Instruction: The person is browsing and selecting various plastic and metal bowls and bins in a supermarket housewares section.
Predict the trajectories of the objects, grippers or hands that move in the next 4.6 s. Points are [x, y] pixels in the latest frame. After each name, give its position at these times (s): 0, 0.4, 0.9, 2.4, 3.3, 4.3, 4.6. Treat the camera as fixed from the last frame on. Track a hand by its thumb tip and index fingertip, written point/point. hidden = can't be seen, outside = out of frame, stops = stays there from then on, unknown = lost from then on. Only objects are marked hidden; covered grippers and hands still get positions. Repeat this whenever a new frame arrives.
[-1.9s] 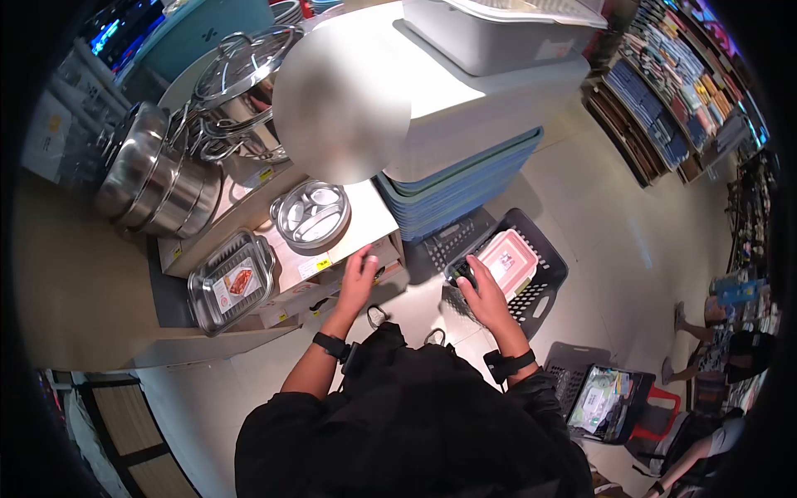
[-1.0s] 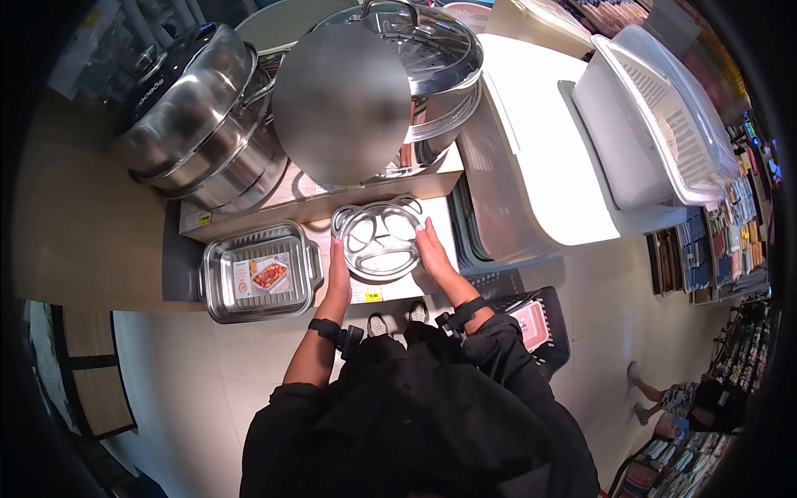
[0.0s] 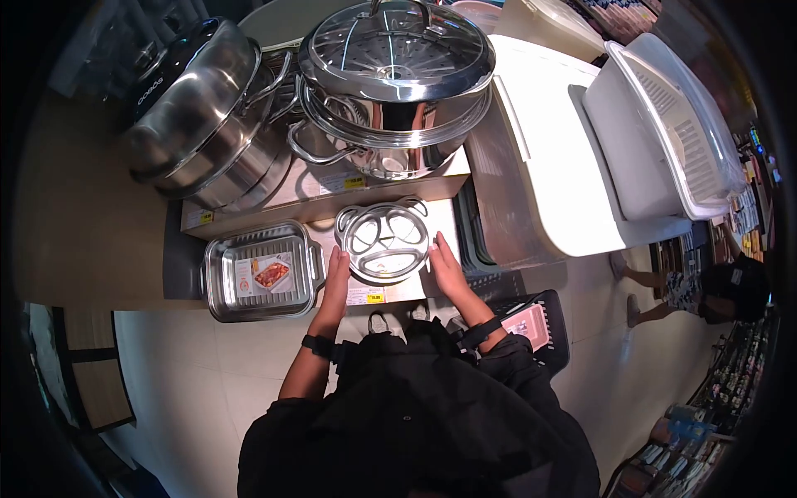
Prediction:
black wheeled shopping basket: [536, 331] [536, 331] [536, 331] [542, 348] [566, 329] [576, 303] [577, 296]
left hand: [343, 250]/[338, 243] [361, 259]/[340, 236] [502, 353]/[508, 326] [533, 401]/[524, 383] [575, 380]/[565, 365] [596, 345]/[585, 336] [600, 338]/[590, 329]
right hand: [431, 244]/[438, 231] [474, 316]/[490, 297] [513, 411]/[534, 401] [528, 417]/[536, 416] [567, 395]/[574, 393] [589, 362]/[596, 357] [596, 352]/[602, 346]

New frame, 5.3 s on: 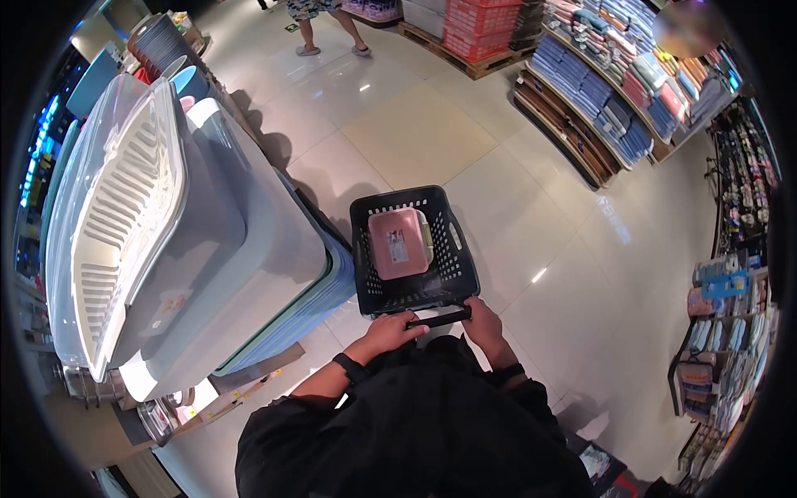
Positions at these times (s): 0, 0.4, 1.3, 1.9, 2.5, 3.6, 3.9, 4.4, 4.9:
black wheeled shopping basket: [411, 251] [398, 236] [374, 208] [355, 199] [341, 183] [314, 168] [308, 163] [298, 147] [295, 130]
left hand: [426, 328]/[416, 320] [425, 299]/[413, 298] [396, 231]/[380, 236] [371, 208]/[339, 215] [349, 185]/[323, 194] [313, 155]/[290, 177] [301, 149]/[281, 168] [280, 130]/[263, 146] [274, 107]/[261, 119]
right hand: [464, 314]/[467, 300] [459, 283]/[460, 269] [430, 213]/[428, 202] [402, 188]/[399, 178] [372, 168]/[369, 159] [322, 141]/[328, 132] [311, 134]/[317, 126] [292, 122]/[300, 115] [284, 100]/[292, 94]

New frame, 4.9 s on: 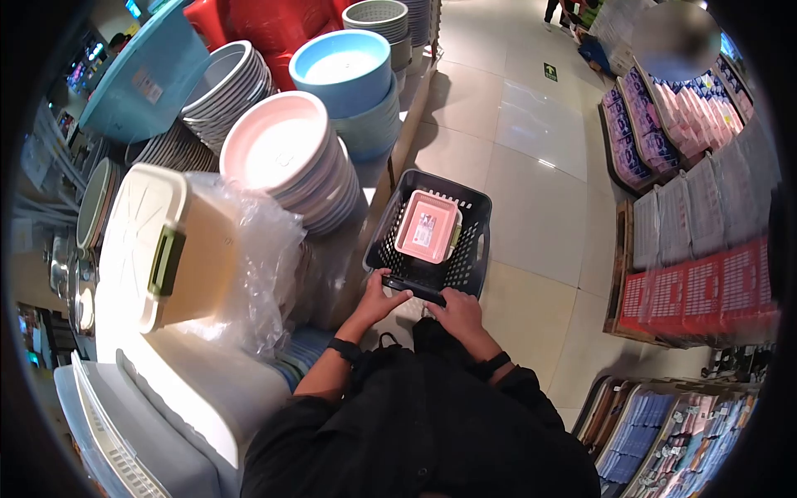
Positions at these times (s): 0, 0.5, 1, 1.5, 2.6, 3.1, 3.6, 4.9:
black wheeled shopping basket: [431, 237] [445, 208] [439, 192] [441, 177] stops
pink plastic basin: [275, 142] [275, 142] [275, 142] [275, 142] [274, 138] [261, 115] [282, 70] [454, 120]
left hand: [409, 291]/[387, 266] [446, 245]/[419, 231] [432, 213]/[411, 204] [282, 176]/[268, 176] [265, 192]/[243, 203] [252, 175]/[232, 184] [262, 154]/[239, 164] [415, 157]/[410, 155]
right hand: [428, 302]/[445, 299] [463, 255]/[475, 248] [452, 222]/[461, 214] [378, 125]/[379, 111] [310, 114]/[312, 101] [303, 91]/[302, 79] [343, 53]/[341, 37] [483, 160]/[487, 160]

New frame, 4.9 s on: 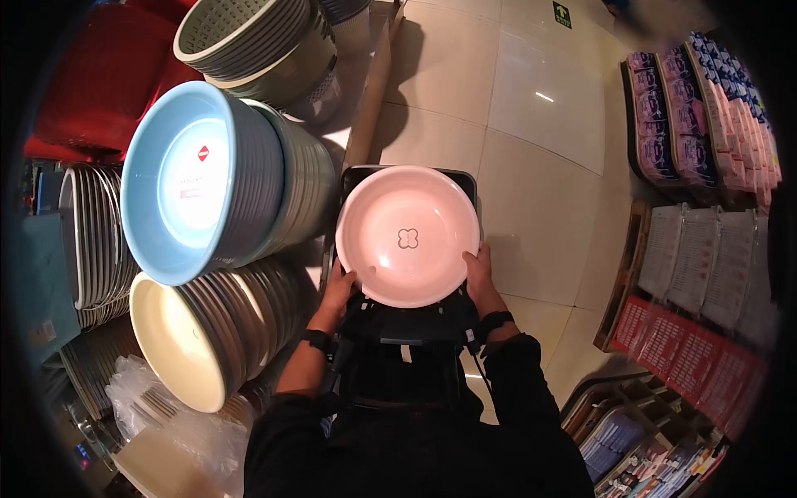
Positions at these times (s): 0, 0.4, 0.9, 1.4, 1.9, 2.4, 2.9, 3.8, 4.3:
black wheeled shopping basket: [408, 251] [408, 251] [408, 251] [408, 251] [406, 255] [418, 220] [456, 178] [467, 96] [392, 77]
pink plastic basin: [408, 237] [408, 221] [405, 224] [397, 265] stops
left hand: [356, 268]/[351, 250] [361, 265]/[352, 253] [364, 265]/[355, 253] [351, 329]/[348, 313] [358, 369]/[352, 349] [351, 302]/[357, 287] [393, 249]/[399, 236] [362, 150]/[368, 144] [143, 261]/[150, 263]
right hand: [464, 250]/[471, 237] [457, 245]/[466, 233] [455, 259]/[467, 254] [448, 320]/[451, 307] [428, 411]/[434, 389] [425, 362]/[439, 346] [497, 280]/[499, 274] [511, 129]/[507, 129] [213, 98]/[228, 79]

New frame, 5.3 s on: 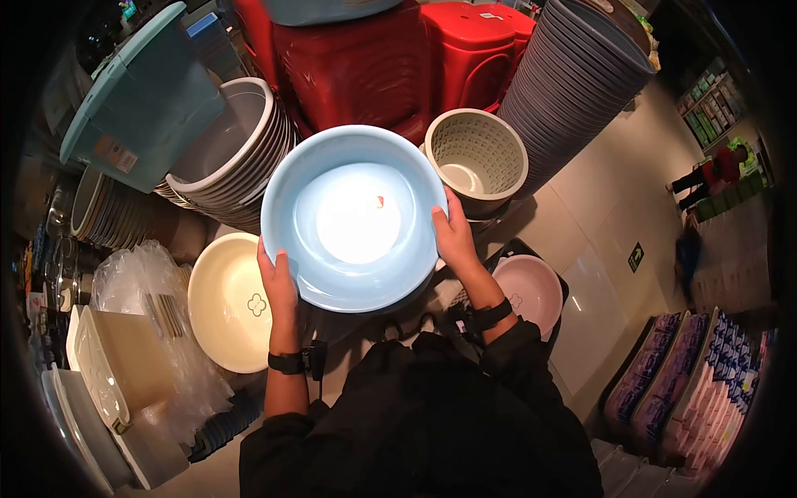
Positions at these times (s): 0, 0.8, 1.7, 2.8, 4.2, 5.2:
black wheeled shopping basket: [521, 301] [521, 301] [521, 301] [521, 301] [545, 307] [573, 255]
light blue plastic basin: [355, 219] [550, 254] [525, 303] [521, 301] [577, 231] [577, 231]
left hand: [281, 248]/[265, 231] [504, 235]/[493, 202] [494, 289]/[490, 275] [497, 293]/[486, 286] [502, 347]/[506, 339] [554, 272]/[557, 264]
right hand: [437, 205]/[442, 184] [615, 310]/[626, 294] [555, 328]/[561, 323] [553, 320]/[558, 314] [536, 372]/[544, 371] [583, 302]/[589, 299]

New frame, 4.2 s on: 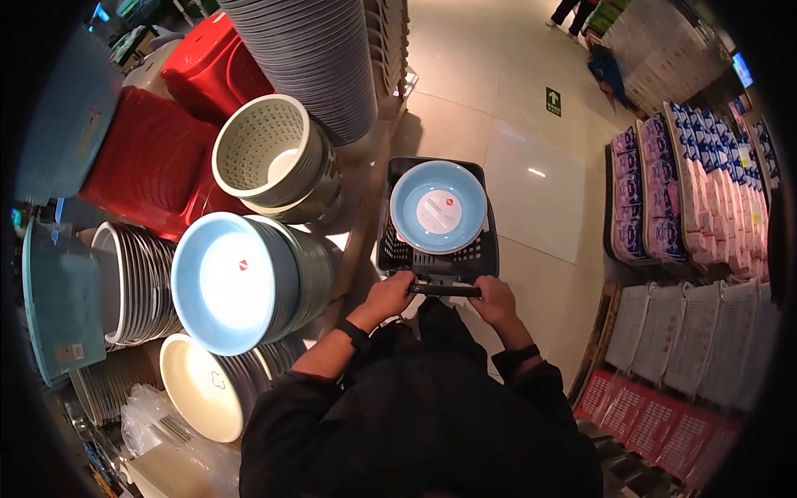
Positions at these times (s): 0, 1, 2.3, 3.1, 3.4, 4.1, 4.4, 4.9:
black wheeled shopping basket: [438, 220] [452, 153] [451, 129] stops
left hand: [414, 290]/[412, 279] [427, 180]/[425, 170] [294, 176]/[286, 175] [252, 189]/[231, 200] stops
right hand: [471, 292]/[479, 285] [481, 187]/[486, 180] [380, 100]/[371, 91] [294, 121]/[293, 104] [293, 119]/[292, 105] [293, 121]/[291, 103] [295, 121]/[293, 103] [299, 123]/[297, 107]

